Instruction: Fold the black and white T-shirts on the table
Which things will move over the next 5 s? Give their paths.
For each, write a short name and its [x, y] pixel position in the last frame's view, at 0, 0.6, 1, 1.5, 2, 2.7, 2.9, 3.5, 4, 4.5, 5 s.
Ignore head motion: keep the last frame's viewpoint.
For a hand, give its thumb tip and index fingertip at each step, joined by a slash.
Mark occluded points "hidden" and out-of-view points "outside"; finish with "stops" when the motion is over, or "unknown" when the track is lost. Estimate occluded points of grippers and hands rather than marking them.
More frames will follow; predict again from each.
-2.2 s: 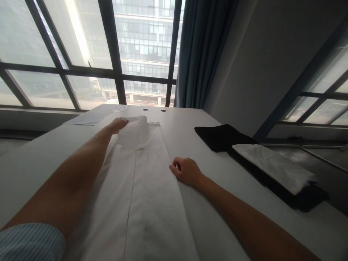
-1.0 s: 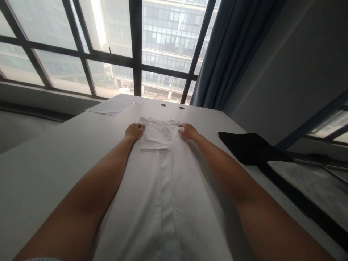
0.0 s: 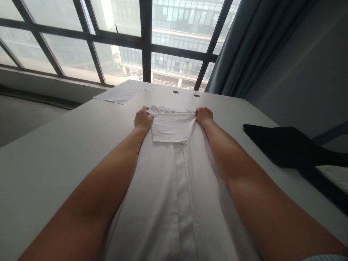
white T-shirt: [175, 180] [174, 180] [174, 183] [174, 194] [177, 210] outside outside outside [182, 239] [182, 230] outside
left hand: [152, 116]/[149, 110] [160, 120]/[157, 115] [160, 120]/[157, 113] [156, 138]/[156, 126] [150, 205]/[162, 180] unknown
right hand: [198, 115]/[196, 114] [181, 123]/[186, 118] [186, 118]/[191, 116] [193, 144]/[197, 135] [221, 198]/[215, 178] outside outside outside/[208, 244] outside/[216, 210] outside/[233, 238] outside

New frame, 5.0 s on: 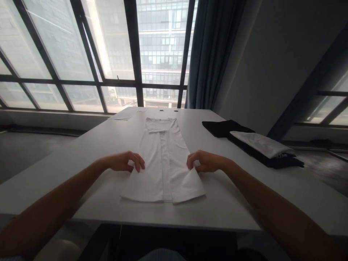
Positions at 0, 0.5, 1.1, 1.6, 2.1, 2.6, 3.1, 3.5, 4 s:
white T-shirt: [164, 159] [163, 144] [163, 145] [163, 145] [162, 143] [164, 145] [169, 149] [169, 156] [169, 156]
left hand: [137, 173]/[138, 174] [143, 143]/[141, 144] [142, 159]/[140, 157] [139, 162]/[138, 158] [156, 173]/[164, 162] [144, 164]/[148, 161] [152, 166]/[152, 169] [153, 157]/[156, 151] [143, 158]/[146, 149]
right hand: [193, 171]/[191, 173] [184, 144]/[185, 141] [186, 155]/[185, 155] [188, 157]/[187, 157] [166, 172]/[159, 162] [190, 166]/[185, 159] [199, 170]/[201, 169] [184, 156]/[182, 148] [193, 152]/[189, 147]

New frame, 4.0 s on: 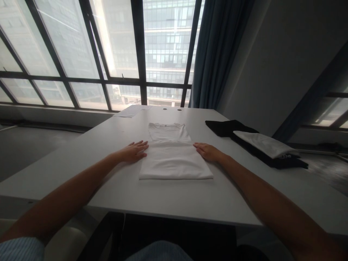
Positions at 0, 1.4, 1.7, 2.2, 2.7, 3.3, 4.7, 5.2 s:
white T-shirt: [172, 153] [168, 144] [169, 143] [169, 144] [169, 142] [169, 145] hidden [194, 132]
left hand: [147, 154]/[150, 146] [150, 146]/[148, 138] [148, 144]/[148, 135] [146, 147]/[147, 142] [163, 156]/[169, 149] [157, 154]/[157, 154] [145, 138]/[145, 139] [145, 141]/[145, 139]
right hand: [196, 150]/[192, 145] [189, 147]/[188, 145] [191, 148]/[189, 145] [191, 150]/[190, 149] [176, 150]/[173, 142] [187, 152]/[182, 149] unknown

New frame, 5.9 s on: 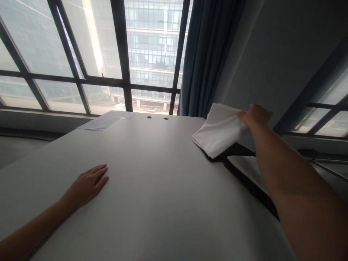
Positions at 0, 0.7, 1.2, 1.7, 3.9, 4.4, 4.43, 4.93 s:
white T-shirt: [220, 130] [222, 155] stops
white T-shirt: [245, 165] [245, 165] [245, 165] [245, 165] hidden [133, 234] [131, 239] [124, 232]
left hand: [107, 177]/[108, 168] [110, 175]/[112, 168] [138, 176]/[135, 163] [146, 179]/[141, 166] [132, 202]/[133, 196] unknown
right hand: [238, 112]/[247, 111] [178, 183]/[181, 168] [162, 175]/[167, 161] [160, 176]/[165, 166] unknown

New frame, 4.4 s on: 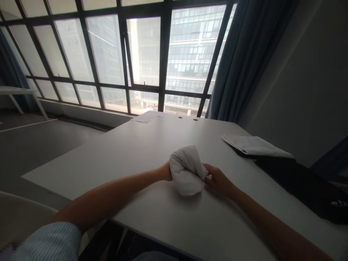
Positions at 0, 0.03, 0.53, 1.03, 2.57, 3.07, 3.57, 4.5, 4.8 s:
white T-shirt: [188, 170] [187, 171] [183, 168] [167, 154] [113, 140] [114, 143] [116, 147] stops
black T-shirt with white print: [304, 185] [304, 185] [304, 185] [304, 185] [290, 176] [233, 176] [220, 212] [200, 199] [205, 180]
right hand: [200, 177]/[195, 170] [201, 176]/[195, 172] [212, 162]/[207, 163] [224, 165]/[223, 156] [293, 159]/[296, 163] [229, 149]/[228, 155] [203, 161]/[205, 166] [216, 193]/[217, 195] [222, 172]/[224, 174]

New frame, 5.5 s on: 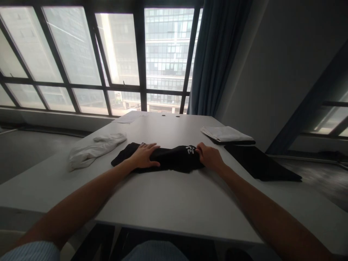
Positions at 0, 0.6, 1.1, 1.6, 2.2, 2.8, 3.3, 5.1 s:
black T-shirt with white print: [166, 158] hidden hidden [91, 153] [96, 155] [91, 161] stops
plain black T-shirt: [261, 163] [261, 163] [261, 163] [271, 165] [226, 167] [184, 164] [183, 165] [133, 129]
right hand: [197, 150]/[197, 150] [190, 163]/[189, 155] unknown

